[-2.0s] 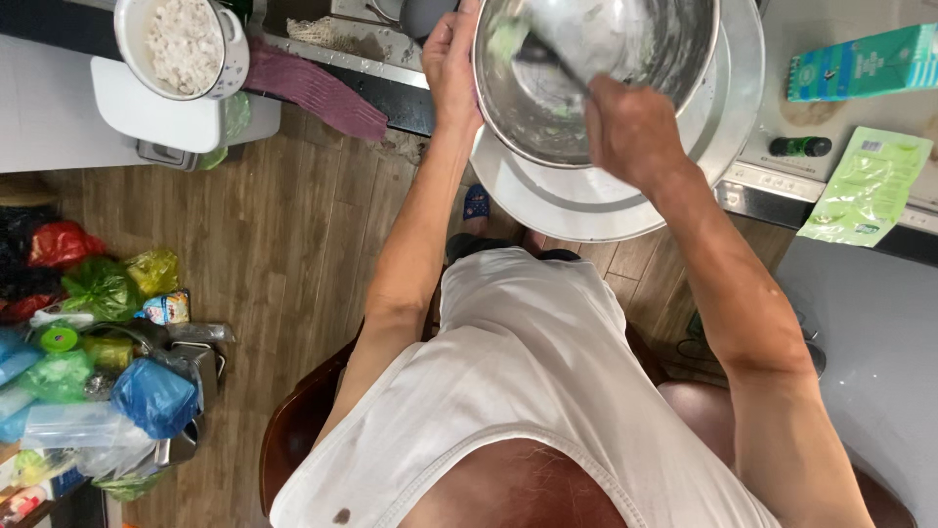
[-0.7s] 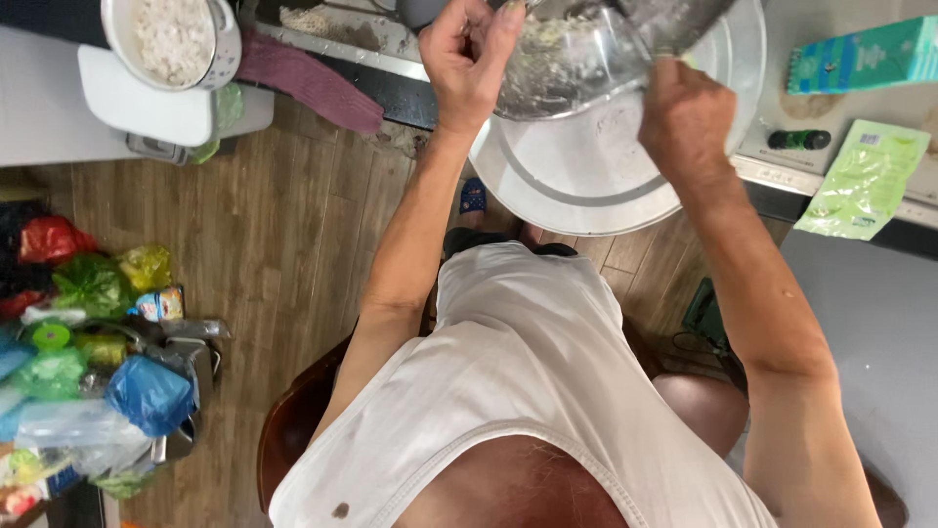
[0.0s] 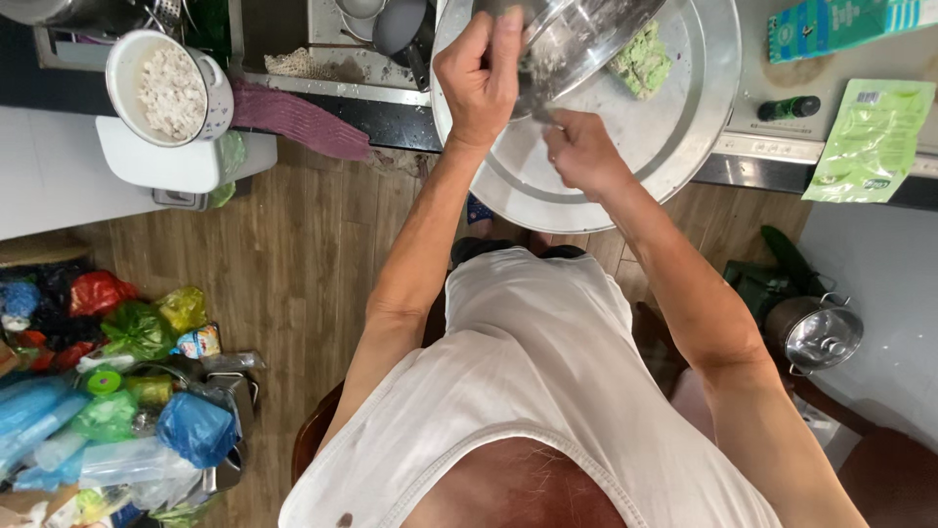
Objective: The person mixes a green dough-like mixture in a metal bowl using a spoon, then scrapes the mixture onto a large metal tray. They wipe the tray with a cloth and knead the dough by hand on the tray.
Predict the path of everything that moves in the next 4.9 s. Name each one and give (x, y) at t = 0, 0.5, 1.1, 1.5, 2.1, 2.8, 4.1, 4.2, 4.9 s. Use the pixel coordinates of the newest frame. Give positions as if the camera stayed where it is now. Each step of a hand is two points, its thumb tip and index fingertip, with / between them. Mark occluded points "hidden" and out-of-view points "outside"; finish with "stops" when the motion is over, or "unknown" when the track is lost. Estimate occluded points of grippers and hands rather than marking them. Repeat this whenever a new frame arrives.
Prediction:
steel mixing bowl: (569, 32) (547, 39) (489, 51) (501, 47) (537, 39) (552, 37) (497, 63) (499, 72) (528, 74)
black serving spoon: (539, 111) (599, 79) (638, 79) (676, 68) (581, 54) (553, 87) (665, 64) (670, 64) (573, 107)
left hand: (510, 16)/(499, 56) (446, 5)/(470, 27) (388, 22)/(420, 40) (398, 18)/(424, 41) (485, 17)/(471, 55) (495, 33)/(480, 73) (395, 41)/(420, 72) (396, 46)/(421, 74) (517, 74)/(504, 48)
right hand: (550, 130)/(546, 130) (621, 129)/(602, 115) (637, 149)/(646, 116) (666, 119)/(670, 91) (609, 115)/(604, 102) (574, 111)/(565, 93) (669, 109)/(669, 91) (667, 110)/(667, 90) (593, 155)/(585, 134)

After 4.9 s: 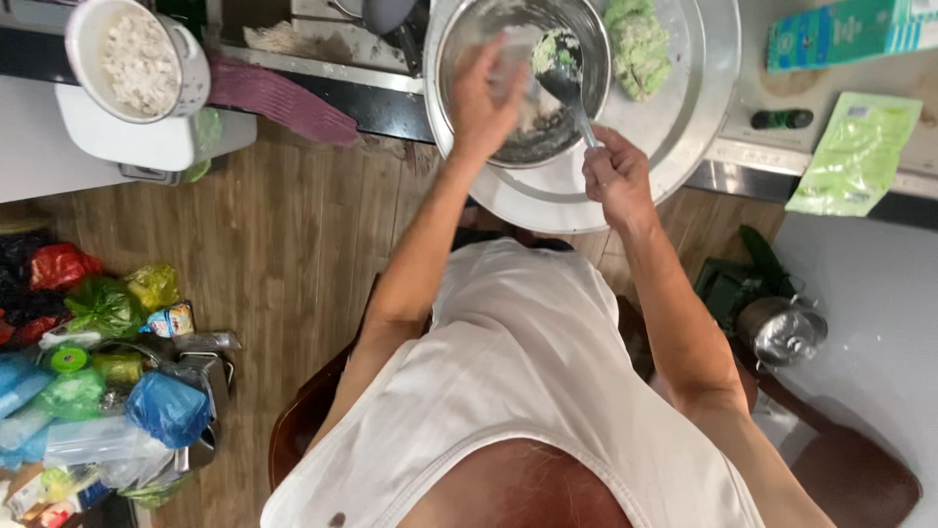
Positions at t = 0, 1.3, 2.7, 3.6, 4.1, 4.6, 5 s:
black serving spoon: (573, 103) (590, 112) (708, 59) (698, 57) (692, 58) (695, 51) (696, 51)
left hand: (518, 65)/(506, 37) (563, 50)/(550, 68) (607, 1)/outside (680, 28)/outside outside (698, 12)/outside (690, 8)/outside
right hand: (592, 153)/(584, 131) (597, 162)/(596, 137) (717, 111)/(721, 89) (710, 111)/(708, 90) (700, 110)/(701, 90) (705, 103)/(706, 83) (703, 105)/(704, 82)

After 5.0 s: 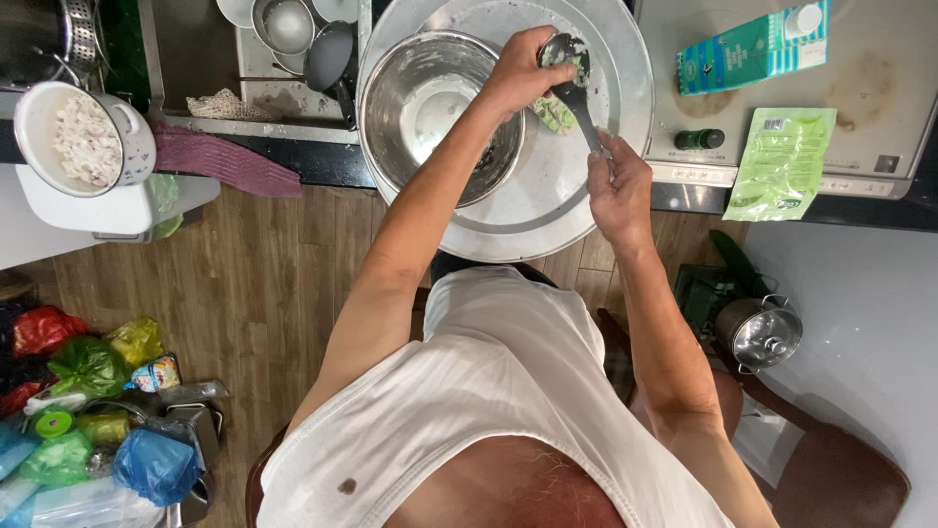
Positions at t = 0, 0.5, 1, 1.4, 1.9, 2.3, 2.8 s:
black serving spoon: (580, 109) (584, 112) (605, 115) (608, 122) (589, 116) (525, 134) (477, 162)
left hand: (573, 69)/(569, 60) (572, 40)/(559, 60) (527, 41)/(532, 41) (525, 70)/(529, 66) (539, 56)/(535, 56) (484, 50)/(473, 63) (367, 136)/(354, 118)
right hand: (593, 155)/(594, 133) (599, 154)/(602, 134) (619, 163)/(624, 141) (621, 166)/(622, 147) (632, 161)/(607, 153) (580, 167)/(561, 165) (511, 165)/(517, 161)

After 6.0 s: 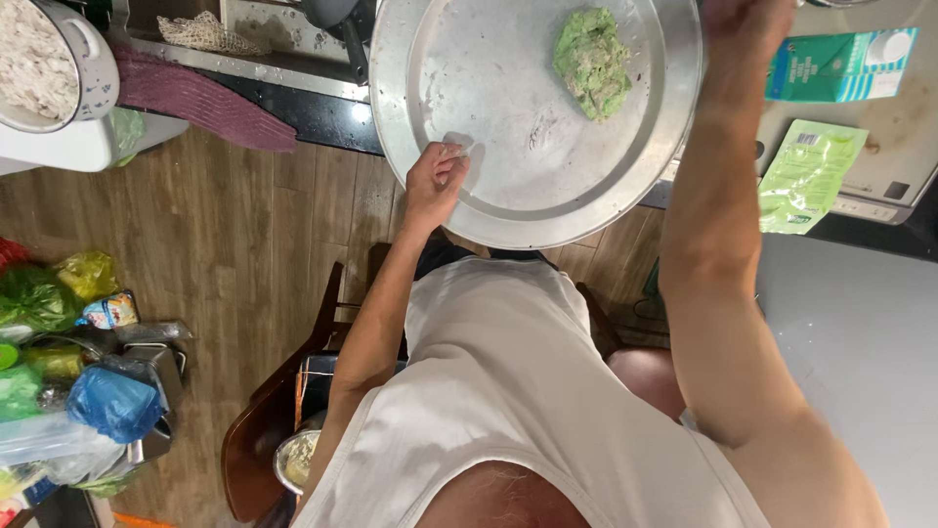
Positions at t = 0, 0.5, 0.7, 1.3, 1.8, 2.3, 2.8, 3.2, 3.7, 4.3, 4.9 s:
purple cloth: (205, 103) (205, 103) (205, 103) (205, 103) (205, 103) (186, 106) (385, 160) (584, 142) (574, 120) (511, 151) (549, 151)
left hand: (466, 160)/(459, 150) (451, 155)/(445, 144) (426, 169)/(421, 164) (354, 165)/(349, 159) (153, 110)/(152, 118) (117, 100)/(116, 106) (92, 152)/(106, 150) (403, 154)/(397, 148) (440, 174)/(432, 154) (436, 174)/(439, 157) (424, 166)/(420, 153)
right hand: outside (632, 48)/(656, 25) (588, 94)/(601, 73) (457, 125)/(457, 112) (286, 165)/(274, 131) (288, 138)/(279, 134) (433, 142)/(414, 136) (619, 130)/(609, 125) (559, 128)/(571, 111) (537, 155)/(529, 131) (554, 166)/(587, 148)

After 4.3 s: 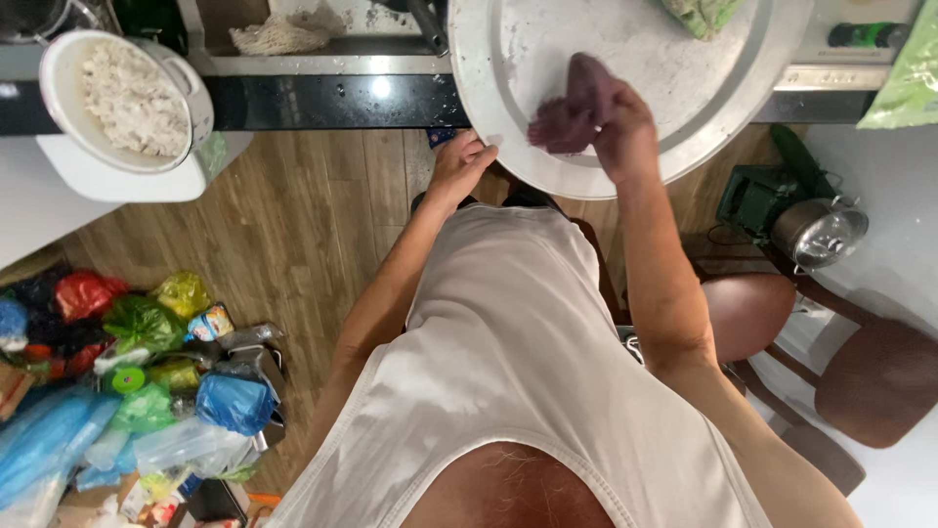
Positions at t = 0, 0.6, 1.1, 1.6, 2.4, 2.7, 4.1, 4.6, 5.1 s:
purple cloth: (575, 106) (617, 95) (557, 95) (583, 49) (527, 126) (678, 134) (624, 50) (490, 18) (570, 53)
left hand: (493, 150)/(493, 131) (479, 144)/(472, 131) (491, 152)/(473, 144) (495, 149)/(476, 140) (498, 144)/(478, 136) (490, 143)/(476, 138) (488, 156)/(477, 146) (496, 144)/(485, 141) (561, 72)/(536, 17)
right hand: (604, 103)/(590, 78) (624, 111)/(663, 81) (575, 88)/(575, 60) (589, 48)/(590, 16) (530, 141)/(519, 117) (687, 138)/(683, 115) (607, 51)/(632, 45) (503, 12)/outside (603, 51)/(570, 30)

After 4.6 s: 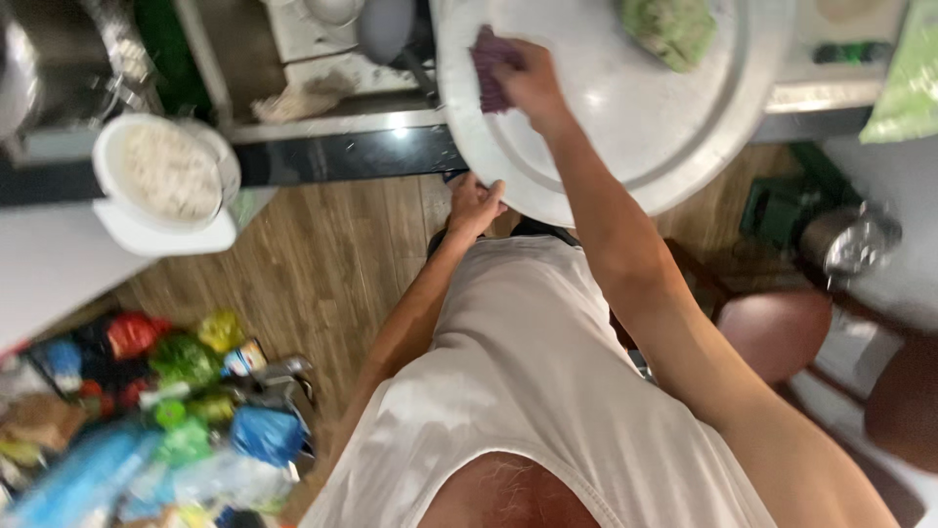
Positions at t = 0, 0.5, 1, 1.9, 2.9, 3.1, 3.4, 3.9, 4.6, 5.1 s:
green dough: (668, 28) (668, 28) (668, 28) (627, 40) (600, 117) (603, 109) (600, 85) (591, 82) (593, 105) (599, 117)
purple cloth: (495, 69) (567, 102) (435, 87) (293, 154) stops
left hand: (503, 181)/(494, 178) (557, 120)/(533, 72) (443, 95)/(410, 68) (558, 174)/(553, 122) (524, 110)/(524, 84) (578, 88)/(583, 70) (587, 114)/(590, 84) (592, 38)/(580, 48) (564, 122)/(558, 118) (584, 167)/(577, 101)
right hand: (506, 64)/(501, 41) (597, 99)/(566, 81) (486, 103)/(495, 72) (620, 71)/(650, 14) (576, 141)/(610, 90) (584, 122)/(611, 79) (590, 128)/(604, 92) (607, 32)/(612, 42) (564, 176)/(577, 145) (626, 107)/(642, 99)

